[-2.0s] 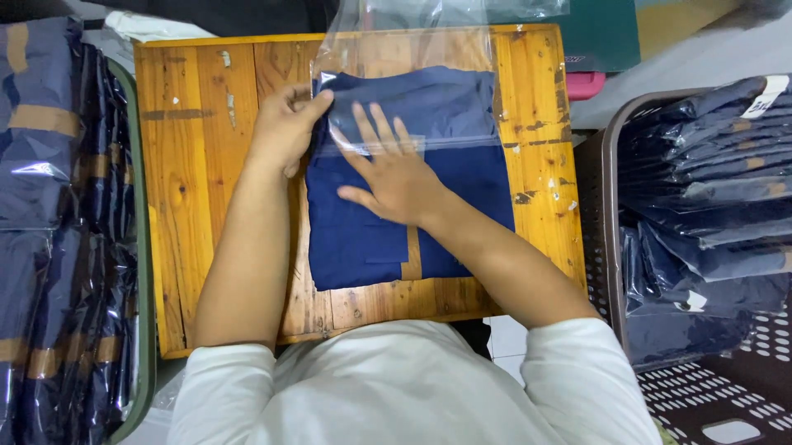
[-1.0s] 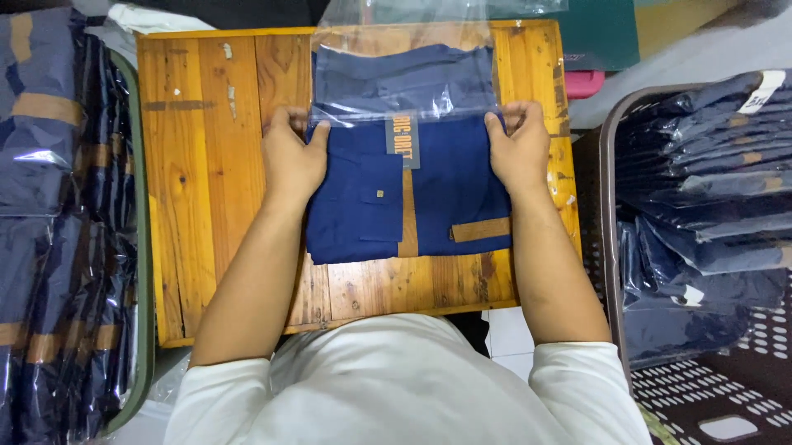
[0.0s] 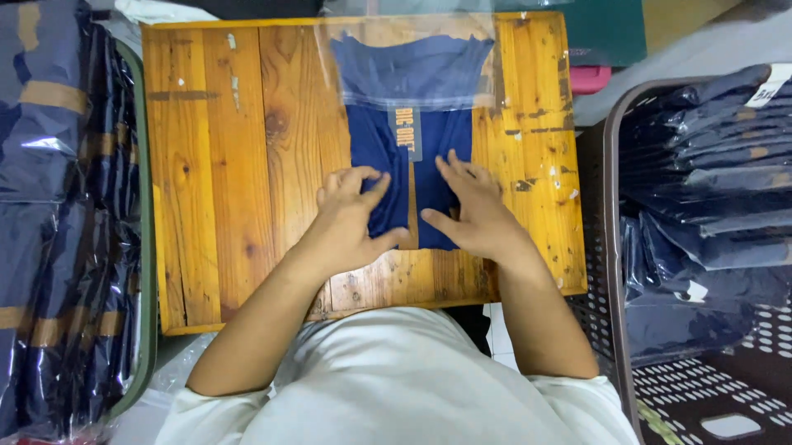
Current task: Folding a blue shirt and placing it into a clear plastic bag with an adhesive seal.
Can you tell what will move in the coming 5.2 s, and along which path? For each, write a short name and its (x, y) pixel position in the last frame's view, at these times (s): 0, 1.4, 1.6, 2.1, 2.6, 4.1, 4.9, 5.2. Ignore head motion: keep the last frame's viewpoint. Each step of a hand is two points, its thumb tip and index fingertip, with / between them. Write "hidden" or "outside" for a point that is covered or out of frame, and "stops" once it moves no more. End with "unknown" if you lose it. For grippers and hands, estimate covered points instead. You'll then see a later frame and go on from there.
folded blue shirt: (411, 138) (410, 142) (415, 140) (413, 130) (423, 107) (401, 123) (402, 138) (397, 144)
clear plastic bag: (410, 47) (410, 47) (409, 44) (413, 35) (421, 36) (407, 53) (411, 74) (402, 63)
left hand: (399, 235)/(387, 180) (367, 180)/(381, 162) (394, 111)/(385, 61) (357, 101)/(309, 28) (365, 57)/(363, 49) (336, 64)/(391, 54) (358, 78)/(396, 73) (334, 62)/(371, 59)
right hand: (426, 211)/(441, 158) (367, 256)/(369, 193) (378, 255)/(371, 193) (385, 246)/(375, 185) (437, 208)/(429, 164) (411, 213)/(406, 205) (408, 241)/(376, 219) (422, 251)/(399, 214)

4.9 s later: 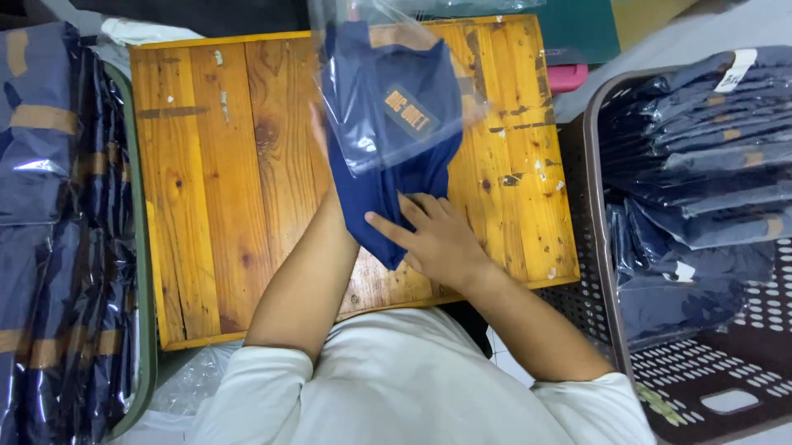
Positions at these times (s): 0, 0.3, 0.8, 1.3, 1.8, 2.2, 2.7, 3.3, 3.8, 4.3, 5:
folded blue shirt: (390, 138) (385, 144) (377, 158) (367, 160) (370, 162) (370, 161) (362, 157) (356, 151) (362, 147) (369, 136) (380, 111)
clear plastic bag: (394, 77) (385, 66) (362, 82) (348, 79) (349, 79) (355, 90) (344, 77) (349, 77) (350, 75) (358, 77) (392, 72)
left hand: (343, 82)/(379, 77) (319, 69)/(355, 65) (333, 112)/(295, 116) (315, 134)/(315, 144) (303, 134)/(314, 143) (308, 121)/(310, 130) (330, 164)/(323, 171) (325, 138)/(346, 150) (329, 144)/(333, 156) (353, 141)/(361, 108) (312, 94)/(300, 46)
right hand: (402, 239)/(369, 218) (416, 247)/(392, 212) (422, 168)/(454, 136) (425, 157)/(432, 142) (385, 146)/(395, 125) (428, 154)/(472, 118) (409, 159)/(413, 166) (327, 193)/(348, 156) (360, 195)/(362, 155) (384, 169)/(364, 129) (408, 152)/(409, 104)

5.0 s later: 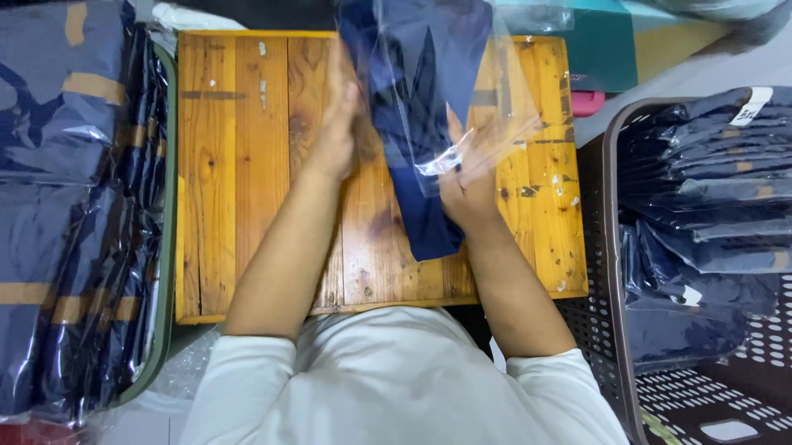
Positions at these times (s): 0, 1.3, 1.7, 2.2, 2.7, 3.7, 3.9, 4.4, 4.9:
folded blue shirt: (417, 111) (417, 111) (432, 103) (428, 109) (426, 98) (425, 110) (430, 113) (423, 97) (417, 98)
clear plastic bag: (433, 77) (432, 81) (437, 73) (442, 85) (435, 92) (436, 106) (444, 116) (434, 107) (436, 112)
left hand: (357, 88)/(348, 45) (349, 99)/(373, 70) (486, 182)/(482, 127) (477, 173)/(481, 168) (488, 200)/(496, 153) (463, 227)/(461, 181) (346, 116)/(349, 110) (395, 142)/(436, 141) (360, 123)/(386, 117)
right hand: (439, 153)/(444, 108) (438, 162)/(432, 120) (443, 154)/(447, 106) (507, 132)/(454, 80) (402, 141)/(439, 84) (448, 145)/(458, 84) (453, 131)/(464, 79) (453, 121)/(463, 63) (445, 127)/(453, 65)

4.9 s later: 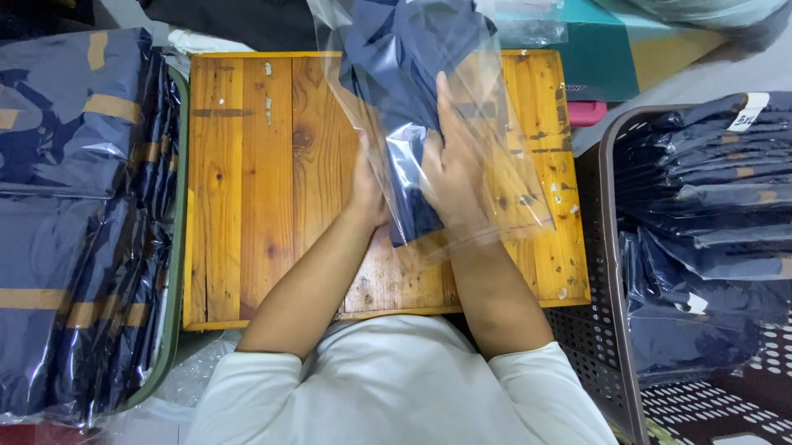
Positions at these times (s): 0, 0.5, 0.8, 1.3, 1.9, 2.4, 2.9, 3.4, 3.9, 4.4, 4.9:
folded blue shirt: (412, 109) (412, 107) (421, 117) (419, 126) (427, 132) (435, 136) (439, 137) (447, 138) (447, 139) (443, 136) (440, 137)
clear plastic bag: (431, 121) (432, 116) (439, 120) (440, 128) (436, 135) (445, 141) (442, 140) (452, 145) (447, 145) (441, 142) (438, 143)
left hand: (359, 133)/(385, 128) (373, 149)/(420, 156) (382, 158)/(410, 185) (367, 141)/(385, 156) (381, 152)/(370, 156) (401, 176)/(388, 173) (395, 174)/(407, 182) (391, 177)/(404, 186) (376, 153)/(385, 148) (370, 161)/(371, 158) (360, 162)/(368, 164)
right hand: (437, 135)/(442, 76) (437, 119)/(442, 67) (444, 123)/(453, 70) (438, 117)/(444, 97) (469, 155)/(480, 124) (483, 161)/(491, 119) (489, 146)/(499, 133) (471, 167)/(468, 137) (402, 178)/(406, 140) (376, 183)/(376, 128) (378, 182)/(377, 139)

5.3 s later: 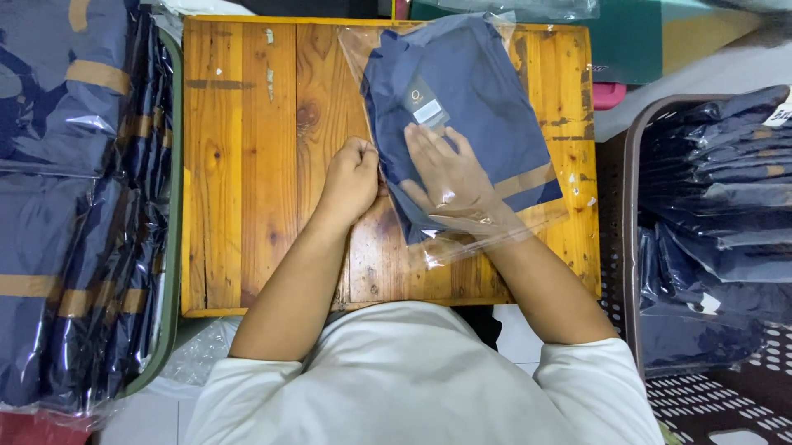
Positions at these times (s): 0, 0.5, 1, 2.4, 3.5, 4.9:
folded blue shirt: (455, 124) (449, 125) (450, 120) (447, 125) stops
clear plastic bag: (454, 132) (449, 133) (448, 126) (448, 135) (438, 129) (444, 130)
left hand: (373, 149)/(380, 158) (377, 136)/(365, 143) (460, 224)/(476, 209) (358, 57)/(351, 47) (376, 72)/(352, 40) (367, 78)/(362, 61)
right hand: (401, 186)/(402, 132) (378, 183)/(381, 139) (392, 151)/(401, 89) (372, 102)/(363, 58) (364, 91)/(360, 44) (437, 62)/(474, 34)

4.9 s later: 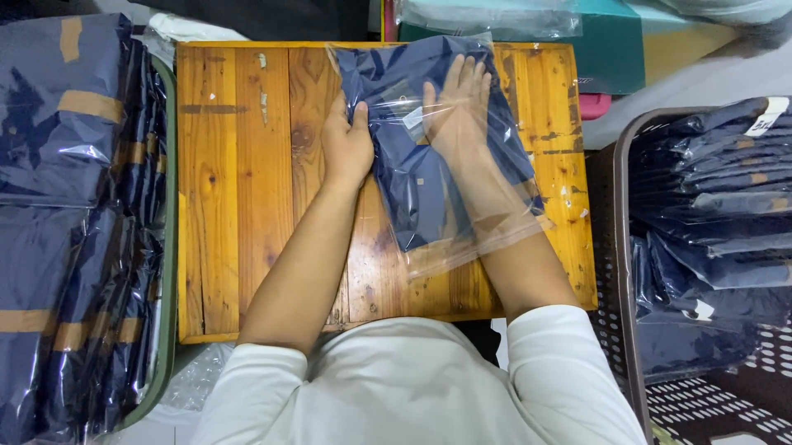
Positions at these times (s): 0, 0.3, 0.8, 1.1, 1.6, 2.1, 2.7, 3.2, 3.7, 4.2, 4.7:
folded blue shirt: (436, 138) (440, 138) (446, 138) (446, 140) (454, 148) (449, 148) (446, 147) (447, 149) (450, 154) (445, 151) (443, 151)
clear plastic bag: (438, 148) (443, 148) (446, 147) (448, 153) (453, 159) (449, 159) (446, 160) (447, 160) (448, 167) (445, 162) (443, 162)
left hand: (360, 101)/(355, 84) (366, 107)/(362, 85) (368, 105)/(366, 83) (361, 102)/(365, 82) (385, 111)/(360, 107) (396, 124)/(393, 126) (381, 107)/(379, 105) (401, 141)/(362, 89) (441, 169)/(408, 104) (457, 196)/(432, 130) (427, 163)/(395, 127)
right hand: (428, 83)/(463, 55) (435, 63)/(482, 45) (434, 66)/(484, 44) (440, 105)/(473, 70) (462, 176)/(480, 134) (454, 161)/(470, 132) (450, 191)/(455, 159) (452, 203)/(483, 167) (561, 289)/(539, 291) (476, 177)/(499, 139) (493, 162)/(514, 140)

